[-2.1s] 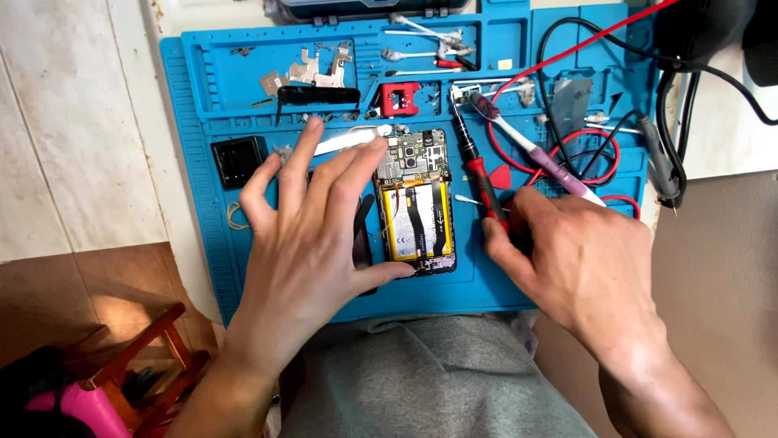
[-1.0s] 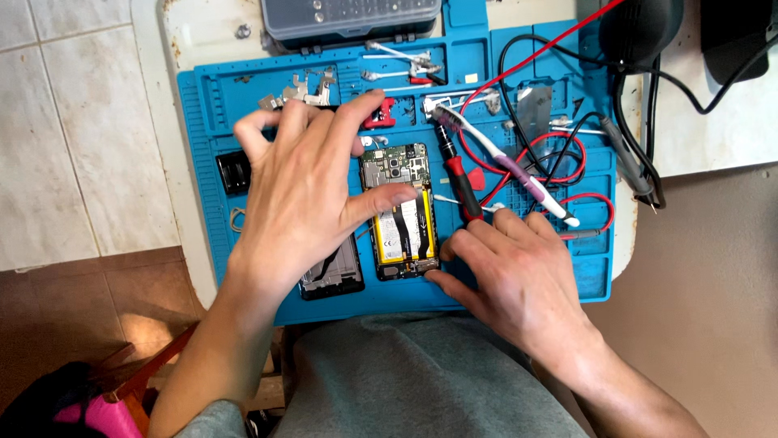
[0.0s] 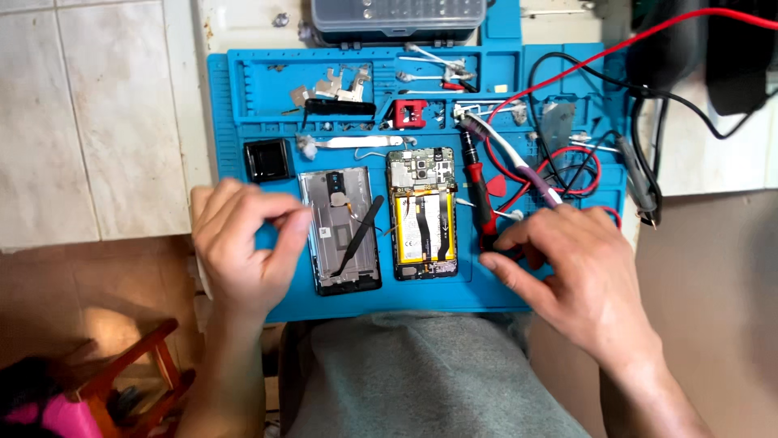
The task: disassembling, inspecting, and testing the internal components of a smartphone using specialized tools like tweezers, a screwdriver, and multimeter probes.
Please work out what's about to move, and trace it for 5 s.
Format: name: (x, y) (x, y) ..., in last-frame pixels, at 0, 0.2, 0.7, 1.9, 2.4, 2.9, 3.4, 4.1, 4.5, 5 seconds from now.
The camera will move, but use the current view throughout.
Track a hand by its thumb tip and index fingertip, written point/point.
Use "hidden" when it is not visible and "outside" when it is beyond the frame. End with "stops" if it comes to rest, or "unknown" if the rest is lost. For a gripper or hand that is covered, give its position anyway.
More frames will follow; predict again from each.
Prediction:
silver metal tweezers: (356, 142) (356, 142) (356, 142) (340, 143) (356, 142) (340, 160) (375, 146) (422, 240) (352, 183) (356, 208)
small cotton wad: (306, 147) (306, 147) (306, 147) (306, 147) (308, 122) (299, 154) (295, 147) stops
left hand: (303, 203)/(298, 214) (280, 219)/(277, 228) (282, 228)/(278, 238) (238, 230)/(249, 248) (241, 224)/(256, 230) (295, 159)/(282, 148) (281, 151)/(267, 150) (404, 256)/(387, 242) (350, 221)/(339, 207) (356, 225)/(349, 214)
right hand: (488, 259)/(506, 254) (504, 255)/(525, 241) (573, 254)/(599, 254) (349, 171)/(366, 143) (351, 163)/(355, 137) (351, 183)/(348, 160) (379, 178)/(377, 134) (458, 249)/(476, 243) (534, 197)/(558, 175) (526, 202)/(547, 186)

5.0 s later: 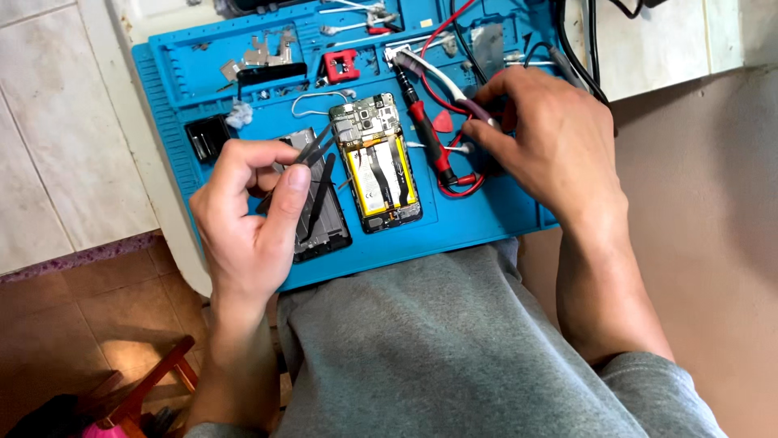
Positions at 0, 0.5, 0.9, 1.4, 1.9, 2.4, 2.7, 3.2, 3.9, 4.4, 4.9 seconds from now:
silver metal tweezers: (304, 159) (312, 164) (313, 164) (315, 170) (324, 167) (329, 166) (336, 161) (323, 179) (314, 185) (323, 185) (331, 179)
left hand: (297, 167)/(292, 162) (311, 169)/(300, 165) (312, 169)/(302, 167) (319, 174)/(311, 172) (329, 172)/(318, 166) (326, 173)/(317, 166) (329, 176)/(319, 164) (330, 183)/(324, 176) (320, 190)/(307, 181) (322, 192)/(310, 186) (333, 186)/(321, 181)
right hand: (471, 125)/(488, 105) (471, 124)/(486, 115) (473, 117)/(486, 116) (465, 132)/(483, 123) (462, 131)/(481, 124) (455, 134)/(479, 119) (452, 131)/(484, 120) (451, 136)/(480, 131) (448, 128)/(478, 125) stops

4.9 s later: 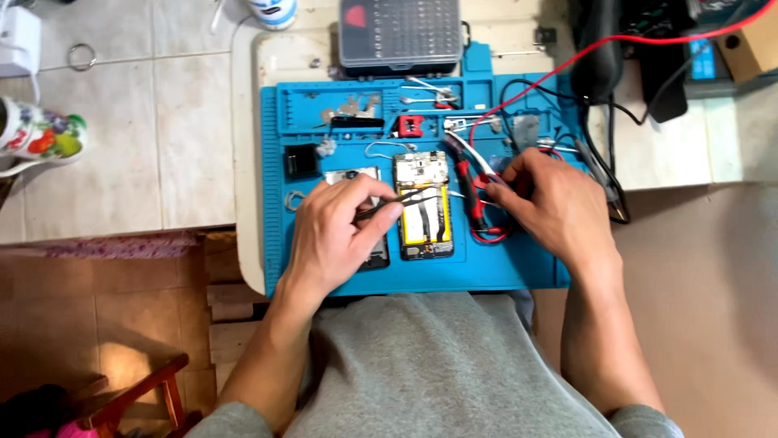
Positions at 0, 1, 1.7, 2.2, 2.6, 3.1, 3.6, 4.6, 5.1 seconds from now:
silver metal tweezers: (396, 201) (393, 203) (395, 196) (380, 187) (344, 179) (388, 189) (418, 154) (464, 101) (450, 110)
left hand: (398, 205)/(388, 202) (405, 209)/(391, 200) (394, 199)/(378, 206) (380, 189)/(378, 188) (365, 180)/(357, 171) (388, 193)/(393, 181) (416, 179)/(441, 189) (351, 174)/(359, 175) (355, 181)/(363, 180)
right hand: (491, 189)/(511, 186) (499, 176)/(519, 174) (489, 189)/(508, 188) (489, 193)/(508, 187) (498, 186)/(518, 175) (414, 248)/(420, 222) (415, 206)/(417, 178) (469, 100)/(472, 102) (447, 106)/(454, 105)

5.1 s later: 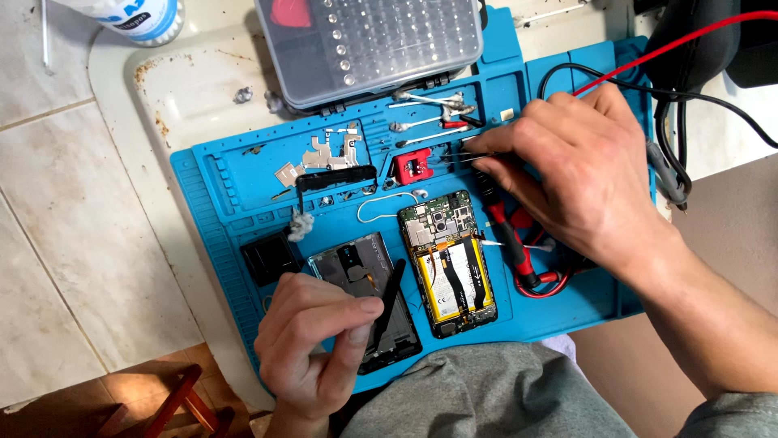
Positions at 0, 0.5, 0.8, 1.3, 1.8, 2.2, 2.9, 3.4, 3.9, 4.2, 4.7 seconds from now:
silver metal tweezers: (474, 156) (468, 159) (469, 161) (523, 181) (494, 187) (481, 175) stops
left hand: (363, 317)/(373, 306) (367, 314)/(374, 307) (365, 313)/(376, 307) (388, 314)/(397, 300) (369, 309)/(381, 291) stops
right hand: (471, 153)/(478, 145) (465, 158)/(477, 148) (469, 158)/(486, 154) (529, 186)/(535, 178) (485, 194)/(493, 176) (474, 177)/(485, 165) (472, 178)/(486, 173) (469, 181)/(479, 167) (478, 174)/(492, 169) (470, 180)/(479, 164) (474, 177)/(489, 171)

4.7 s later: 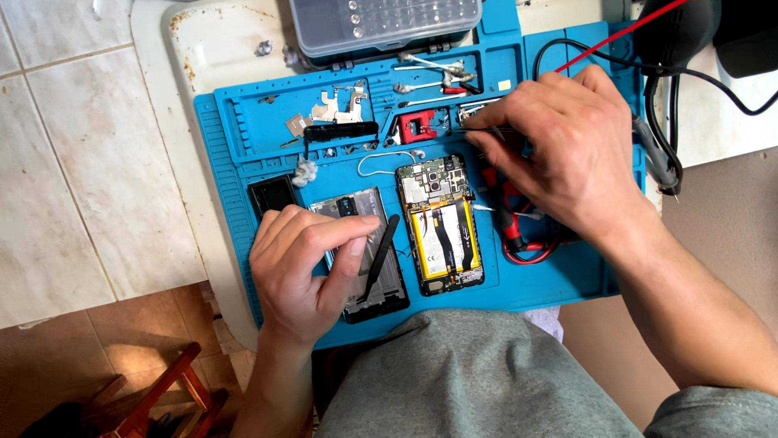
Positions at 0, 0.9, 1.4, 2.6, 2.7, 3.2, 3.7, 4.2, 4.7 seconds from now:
silver metal tweezers: (477, 130) (485, 189) (497, 226) (561, 181) (555, 178) (545, 173) (535, 165) (524, 179) (441, 91)
left hand: (357, 233)/(370, 225) (421, 217)/(405, 196) (467, 238)/(452, 237) (419, 204)/(401, 203) (418, 193)/(393, 192) (405, 141)/(387, 134) (415, 137)/(397, 127) (403, 192)/(373, 204) (406, 279)/(386, 276)
right hand: (467, 130)/(483, 127) (502, 198)/(498, 188) (508, 233)/(500, 227) (549, 187)/(566, 182) (551, 185)/(565, 181) (542, 180)/(554, 177) (541, 173)/(553, 172) (521, 188)/(538, 179) (425, 87)/(424, 43)

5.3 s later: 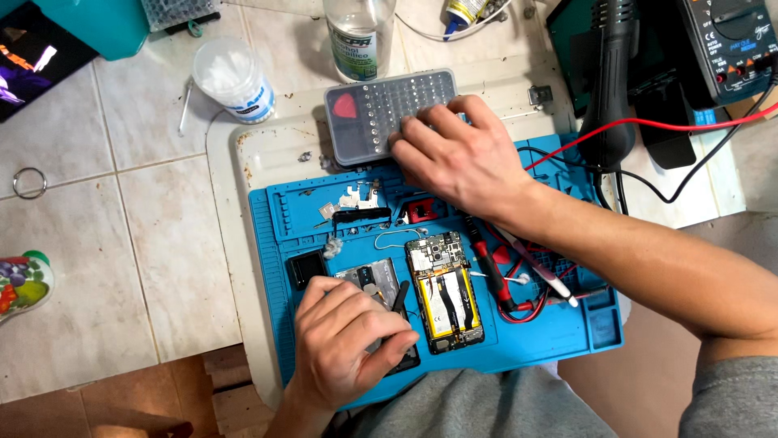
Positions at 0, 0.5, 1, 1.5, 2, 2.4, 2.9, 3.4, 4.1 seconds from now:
silver metal tweezers: (476, 203) (513, 226) stops
left hand: (415, 331)/(402, 329) (426, 350)/(412, 342) (422, 367)/(410, 353) (384, 350)/(375, 341) (367, 327)/(358, 325) (345, 295)/(339, 296) (350, 269)/(346, 276) (347, 265)/(342, 272) (362, 323)/(364, 290)
right hand: (395, 142)/(403, 139) (403, 135)/(398, 149) (404, 139)/(398, 149) (412, 143)/(410, 134) (410, 78)/(424, 46) (422, 73)/(429, 38) (483, 249)/(486, 237) (482, 250)/(482, 239) (580, 349)/(604, 353)

